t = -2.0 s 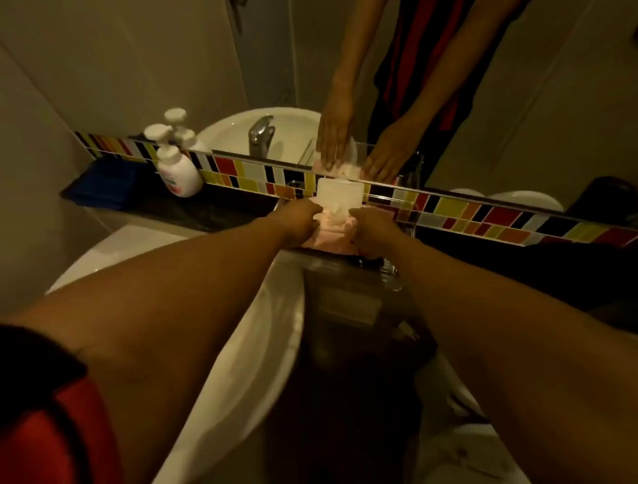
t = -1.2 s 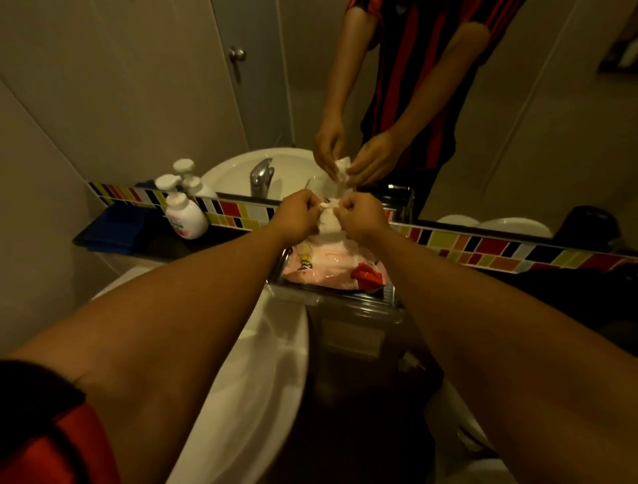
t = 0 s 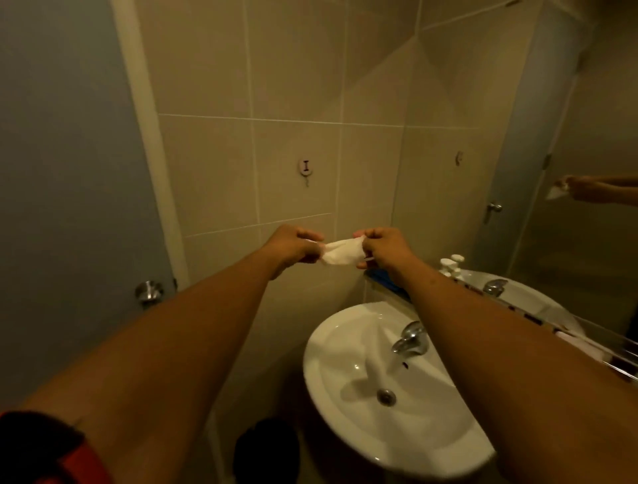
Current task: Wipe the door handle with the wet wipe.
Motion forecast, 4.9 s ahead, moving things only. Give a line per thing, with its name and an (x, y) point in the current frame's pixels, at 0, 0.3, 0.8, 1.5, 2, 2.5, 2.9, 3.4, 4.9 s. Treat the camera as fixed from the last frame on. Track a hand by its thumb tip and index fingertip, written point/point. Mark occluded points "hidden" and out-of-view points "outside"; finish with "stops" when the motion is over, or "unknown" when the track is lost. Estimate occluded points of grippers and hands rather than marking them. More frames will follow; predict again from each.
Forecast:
white wet wipe: (343, 251) (275, 261) (184, 265) (159, 267) (144, 289) (148, 301) (137, 301) (144, 295) (147, 296)
left hand: (320, 254)/(322, 244) (255, 262)/(246, 266) (156, 258)/(154, 255) (130, 258)/(128, 263) (121, 282)/(115, 290) (134, 296)/(123, 304) (117, 277)/(115, 280) (115, 257)/(126, 234) (115, 258)/(127, 234)
right hand: (365, 246)/(353, 240) (304, 250)/(295, 240) (214, 256)/(214, 251) (179, 251)/(187, 257) (166, 273)/(168, 279) (172, 287)/(174, 283) (149, 290)/(152, 286) (133, 304)/(141, 292) (143, 286)/(148, 288)

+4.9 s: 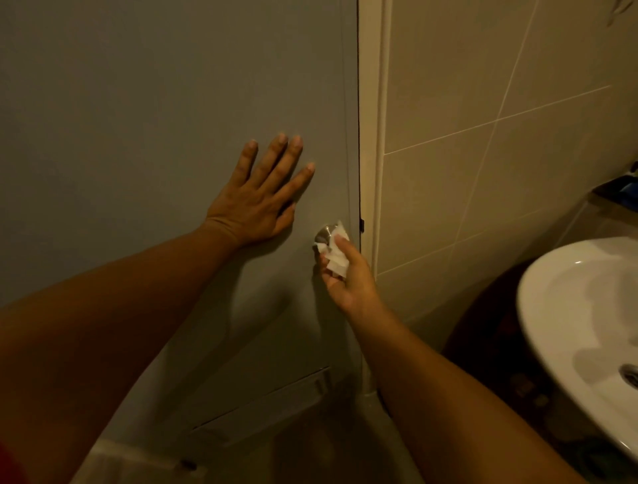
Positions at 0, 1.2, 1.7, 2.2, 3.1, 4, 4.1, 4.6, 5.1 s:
white wet wipe: (337, 251) (330, 250) (342, 253) (350, 241) hidden (343, 244) (344, 249) (349, 247) (343, 252)
left hand: (294, 198)/(308, 155) (293, 199)/(308, 157) (308, 228)/(299, 206) (358, 238)/(333, 231) (348, 250)/(335, 232) (347, 236)/(312, 249) (332, 245)/(318, 249) (341, 253)/(338, 237) (349, 261)/(332, 239)
right hand: (332, 238)/(330, 236) (322, 258)/(328, 237) (341, 268)/(333, 230) (391, 210)/(360, 187) (379, 185)/(341, 162) (374, 203)/(343, 181) (368, 225)/(346, 214) (360, 251)/(352, 242) (346, 262)/(344, 242)

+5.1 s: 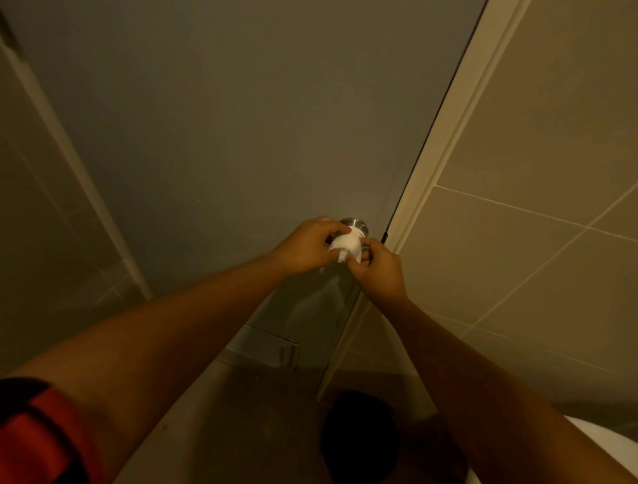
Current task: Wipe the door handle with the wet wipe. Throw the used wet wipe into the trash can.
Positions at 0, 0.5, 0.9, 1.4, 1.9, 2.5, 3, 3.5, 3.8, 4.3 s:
white wet wipe: (348, 245) (348, 240) (348, 239) (353, 237) (345, 247) (342, 279) (426, 363) (435, 371) (398, 387) (370, 428)
left hand: (346, 254)/(348, 229) (339, 254)/(339, 235) (339, 255)/(337, 247) (345, 257)/(346, 231) (332, 251)/(333, 250) (336, 270)/(331, 269) (407, 335)/(402, 334) (419, 344)/(412, 339) (387, 370)/(378, 364) (362, 424)/(359, 417)
right hand: (343, 253)/(358, 239) (346, 251)/(354, 241) (345, 249)/(354, 230) (348, 257)/(353, 258) (350, 256)/(358, 248) (366, 285)/(367, 291) (456, 376)/(460, 375) (462, 395)/(463, 397) (423, 415)/(419, 410) (382, 437)/(381, 436)

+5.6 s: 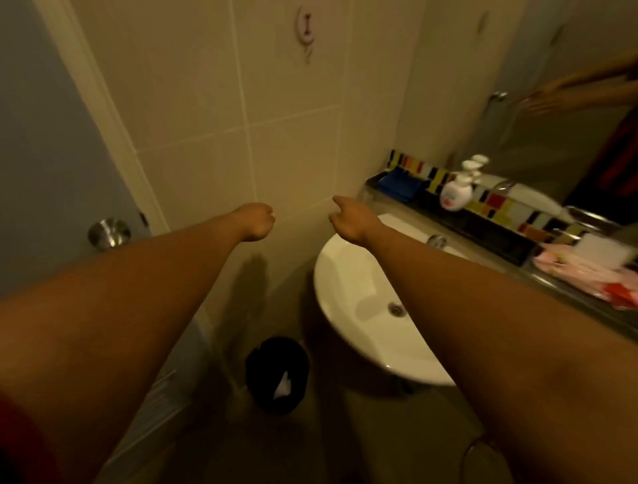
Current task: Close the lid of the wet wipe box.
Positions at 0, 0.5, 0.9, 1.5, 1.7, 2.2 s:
flip lid of pink wet wipe pack: (601, 250) (601, 250) (601, 250) (605, 247) (604, 248) (595, 264)
left hand: (273, 213)/(268, 211) (459, 188)/(446, 193) (586, 209)/(573, 213) (578, 242)/(574, 245) (578, 243)/(581, 244) (579, 248)/(575, 250)
right hand: (334, 213)/(338, 197) (528, 214)/(523, 203) (636, 239)/(636, 228) (628, 267)/(618, 265) (629, 266)/(619, 257) (625, 278)/(610, 278)

